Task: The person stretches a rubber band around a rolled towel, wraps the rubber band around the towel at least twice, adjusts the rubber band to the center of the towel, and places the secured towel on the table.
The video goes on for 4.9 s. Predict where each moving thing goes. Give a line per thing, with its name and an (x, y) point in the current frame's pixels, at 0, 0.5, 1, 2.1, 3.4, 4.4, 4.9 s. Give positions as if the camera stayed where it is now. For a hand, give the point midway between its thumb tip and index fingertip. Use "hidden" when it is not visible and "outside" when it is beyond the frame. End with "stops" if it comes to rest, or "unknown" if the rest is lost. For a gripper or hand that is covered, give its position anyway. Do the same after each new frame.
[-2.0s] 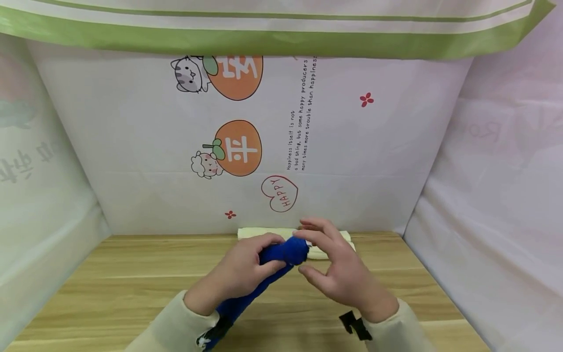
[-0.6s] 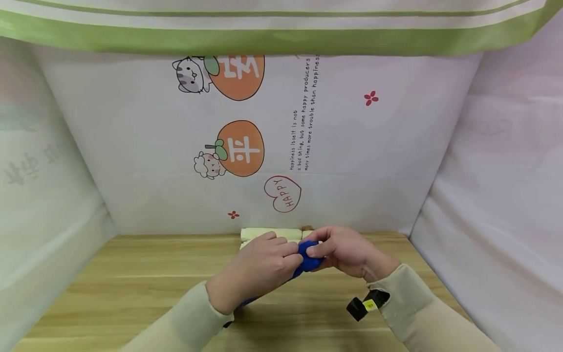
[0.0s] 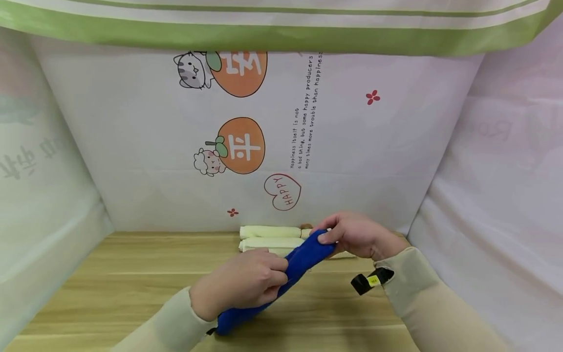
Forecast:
rolled blue towel: (280, 281) (269, 283) (271, 282) (275, 291) (268, 290) (279, 280) (281, 278)
thin rubber band: hidden (283, 264) (286, 258) hidden (275, 279) (290, 279) (289, 285)
left hand: (282, 288) (281, 262) (287, 254) (302, 279) (276, 273) (293, 277) (294, 281)
right hand: (316, 240) (300, 250) (304, 247) (307, 250) (314, 256) (317, 246) (316, 247)

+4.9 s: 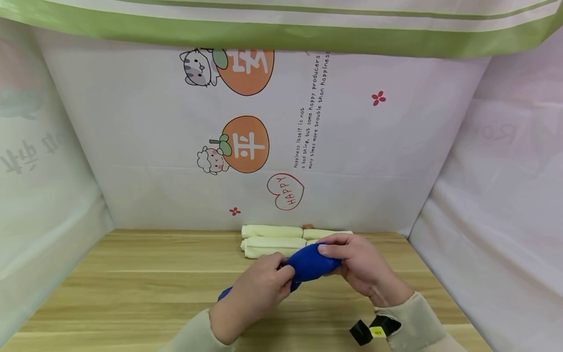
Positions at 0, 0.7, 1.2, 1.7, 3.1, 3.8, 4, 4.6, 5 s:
rolled blue towel: (286, 278) (294, 288) (288, 283) (293, 289) (306, 287) (296, 284) (297, 288) (306, 279) (304, 284)
thin rubber band: (294, 285) (292, 295) (290, 281) (297, 284) (302, 286) (298, 281) (295, 291) (309, 278) (306, 282)
left hand: (299, 282) (282, 303) (286, 278) (307, 282) (306, 304) (302, 284) (304, 286) (276, 298) (306, 279)
right hand: (322, 247) (339, 244) (335, 251) (333, 247) (341, 236) (345, 245) (348, 255) (358, 246) (349, 248)

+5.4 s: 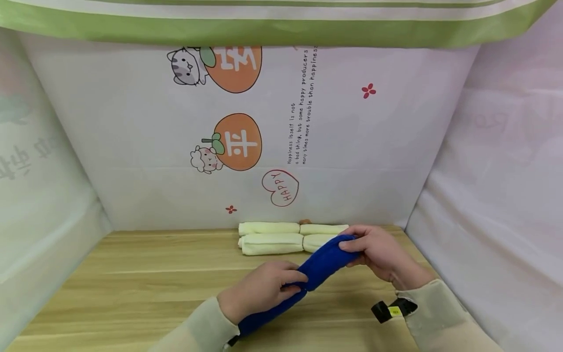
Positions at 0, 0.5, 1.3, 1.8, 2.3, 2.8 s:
rolled blue towel: (301, 280) (302, 281) (299, 277) (304, 268) (304, 260) hidden
thin rubber band: (304, 282) (301, 285) (301, 276) (308, 268) (306, 261) hidden
left hand: (310, 287) (298, 294) (274, 286) (257, 258) (256, 250) unknown
right hand: (342, 243) (346, 244) (357, 252) (361, 259) (359, 255) unknown

